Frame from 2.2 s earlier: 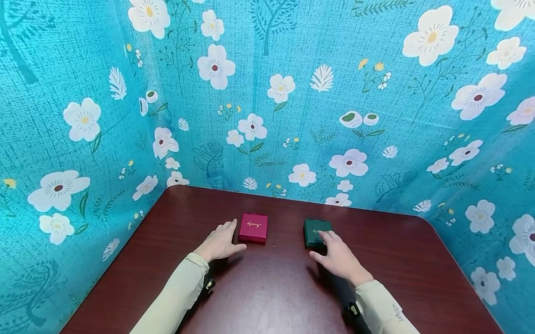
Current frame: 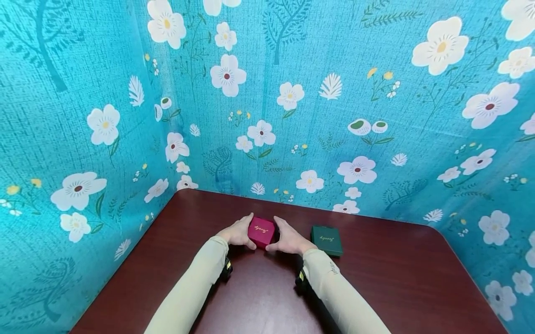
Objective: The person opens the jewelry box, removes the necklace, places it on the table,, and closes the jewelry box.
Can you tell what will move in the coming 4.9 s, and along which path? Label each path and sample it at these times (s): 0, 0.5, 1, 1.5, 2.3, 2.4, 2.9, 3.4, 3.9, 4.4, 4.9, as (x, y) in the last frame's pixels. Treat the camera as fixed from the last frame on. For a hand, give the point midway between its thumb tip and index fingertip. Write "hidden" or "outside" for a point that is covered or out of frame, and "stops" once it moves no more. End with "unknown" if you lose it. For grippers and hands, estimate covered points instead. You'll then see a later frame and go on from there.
red jewelry box lid: (262, 230) (262, 233) (263, 242) (266, 252) (270, 258) (271, 258) (279, 253) (287, 253) stops
red jewelry box base: (261, 242) (261, 246) (263, 255) (266, 266) (270, 274) (270, 273) (278, 269) (286, 270) stops
left hand: (259, 230) (260, 233) (261, 244) (263, 253) (265, 261) (266, 259) (273, 254) (280, 254) (283, 256) stops
right hand: (275, 233) (276, 237) (276, 247) (278, 255) (283, 262) (284, 261) (291, 258) (299, 259) stops

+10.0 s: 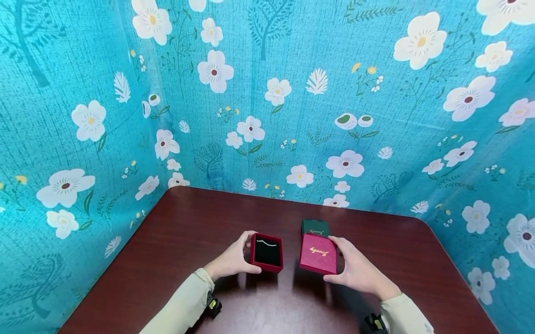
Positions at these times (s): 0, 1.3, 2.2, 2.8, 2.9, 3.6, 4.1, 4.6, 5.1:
red jewelry box lid: (318, 253) (338, 272) (345, 276) (346, 276) (345, 276) (337, 276) stops
red jewelry box base: (267, 254) (260, 263) stops
black foam insert: (267, 253) (261, 262) stops
silver necklace: (267, 243) (261, 252) stops
left hand: (264, 252) (259, 262) (259, 265) (259, 265) (259, 266) (258, 267) (258, 266) (260, 262) (260, 261)
right hand: (331, 259) (349, 275) (355, 279) (354, 282) (354, 281) (353, 282) (354, 282) (346, 270) (328, 261)

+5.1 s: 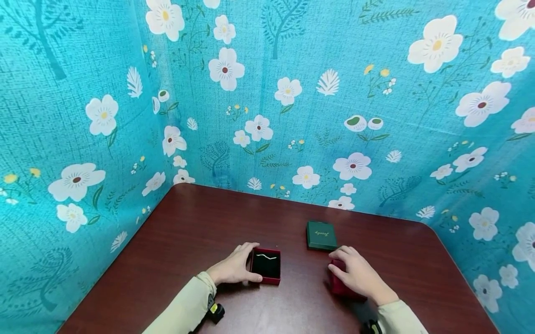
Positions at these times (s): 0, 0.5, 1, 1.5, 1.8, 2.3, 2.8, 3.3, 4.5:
right hand: (334, 263) (308, 262) (286, 259) (279, 259) (280, 261) (280, 261) (280, 260) (281, 258) (279, 251)

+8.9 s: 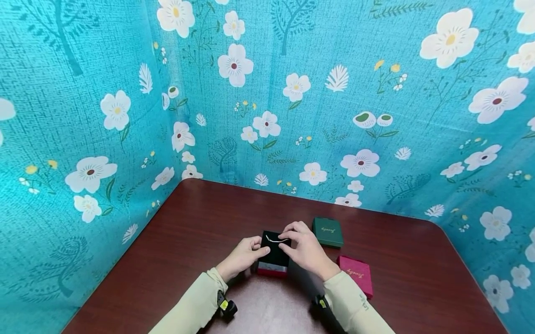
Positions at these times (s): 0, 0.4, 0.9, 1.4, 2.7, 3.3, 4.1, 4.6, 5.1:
black foam insert: (274, 249) (275, 249) (275, 249) (276, 250) (276, 251) (276, 251) (278, 254) (278, 259) (279, 263)
silver necklace: (274, 240) (274, 240) (274, 240) (274, 237) (278, 233) (280, 232) stops
right hand: (283, 244) (281, 246) (282, 244) (282, 241) (289, 235) (291, 234) (292, 228) (290, 226) (290, 222)

